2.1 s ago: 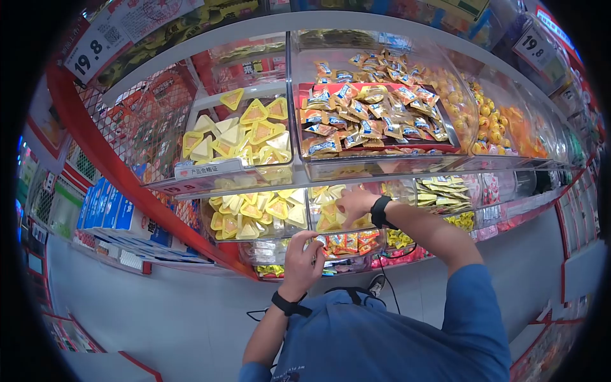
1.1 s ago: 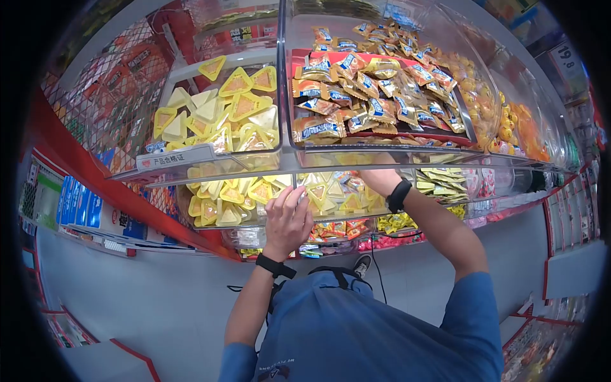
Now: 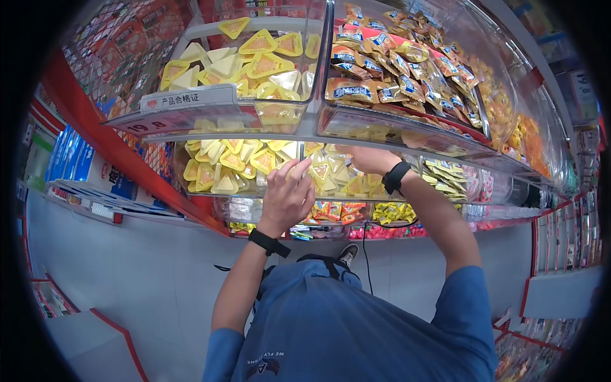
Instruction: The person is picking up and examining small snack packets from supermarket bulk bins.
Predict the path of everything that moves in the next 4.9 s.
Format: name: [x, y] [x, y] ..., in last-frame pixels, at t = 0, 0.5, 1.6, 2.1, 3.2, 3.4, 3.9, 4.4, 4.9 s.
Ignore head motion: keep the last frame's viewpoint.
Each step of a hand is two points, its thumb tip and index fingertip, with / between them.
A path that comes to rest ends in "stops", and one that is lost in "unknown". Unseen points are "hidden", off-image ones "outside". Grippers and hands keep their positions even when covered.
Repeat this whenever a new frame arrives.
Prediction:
right hand: [353, 155]/[340, 146] [350, 150]/[340, 136] [337, 158]/[342, 135] [326, 149]/[333, 136] [354, 151]/[351, 152] [345, 150]/[342, 154] [344, 159]/[349, 145] [336, 144]/[343, 141] [337, 147]/[333, 137]

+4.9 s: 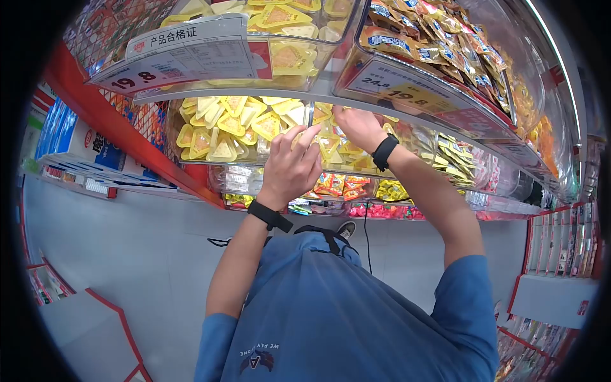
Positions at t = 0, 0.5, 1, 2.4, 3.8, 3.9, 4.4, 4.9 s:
right hand: [347, 118]/[343, 107] [352, 110]/[345, 98] [354, 110]/[350, 102] [357, 119]/[352, 111] [360, 131]/[365, 128] [369, 126]/[372, 116] [358, 130]/[367, 124] [364, 117]/[367, 105]

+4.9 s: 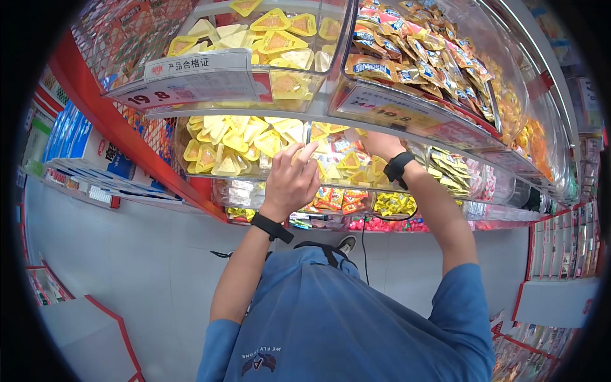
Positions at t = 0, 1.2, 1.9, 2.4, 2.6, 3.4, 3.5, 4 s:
right hand: [360, 133]/[363, 122] [345, 147]/[353, 145] [328, 157]/[340, 152] [327, 163]/[338, 158] [333, 163]/[348, 160] [334, 165]/[330, 159] [337, 164]/[340, 157] [326, 156]/[339, 149]

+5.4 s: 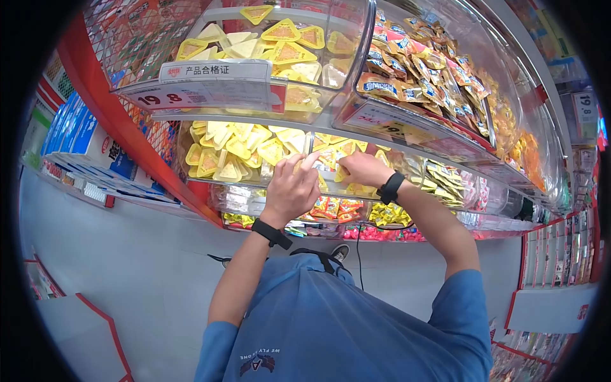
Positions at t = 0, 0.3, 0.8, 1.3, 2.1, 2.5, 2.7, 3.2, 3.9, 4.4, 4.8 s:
right hand: [345, 180]/[349, 170] [346, 180]/[353, 165] [343, 172]/[353, 162] [315, 186]/[321, 173] [326, 166]/[328, 162] [317, 173]/[322, 165] [333, 186]/[339, 182] [324, 193]/[320, 187] [316, 195]/[311, 189] [325, 192]/[331, 189] [326, 186]/[329, 182]

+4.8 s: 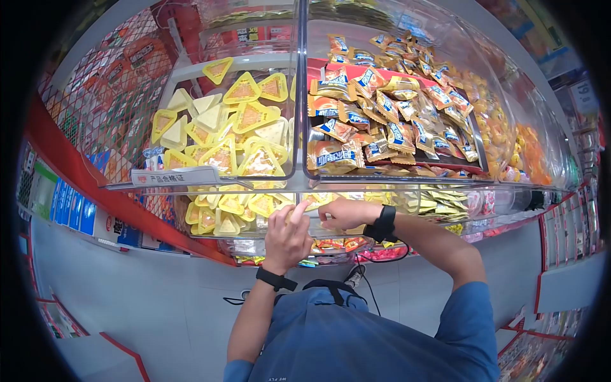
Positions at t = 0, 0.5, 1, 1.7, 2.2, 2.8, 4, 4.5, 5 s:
right hand: [323, 226]/[326, 220] [317, 228]/[320, 228] [307, 232]/[324, 228] [327, 219]/[328, 214] [322, 216]/[325, 218] [333, 230]/[348, 225] [338, 212]/[340, 206] [335, 206]/[337, 208] [343, 213]/[347, 191]

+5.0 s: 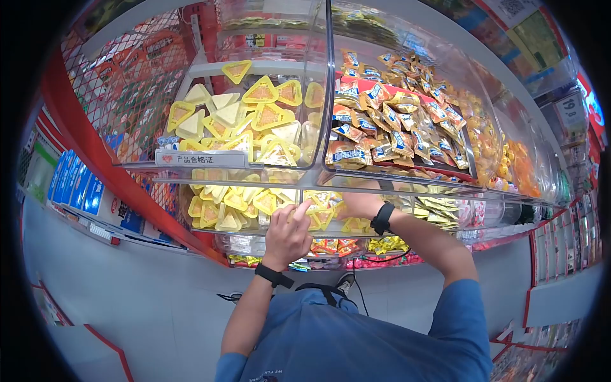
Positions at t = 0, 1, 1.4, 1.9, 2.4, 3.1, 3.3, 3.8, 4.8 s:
right hand: [340, 217]/[345, 197] [343, 204]/[352, 198] [334, 208]/[345, 200] [337, 199]/[346, 195] [338, 199]/[352, 197] [340, 213]/[352, 201] [338, 216]/[349, 201] [335, 210]/[343, 198] [344, 217]/[355, 209]

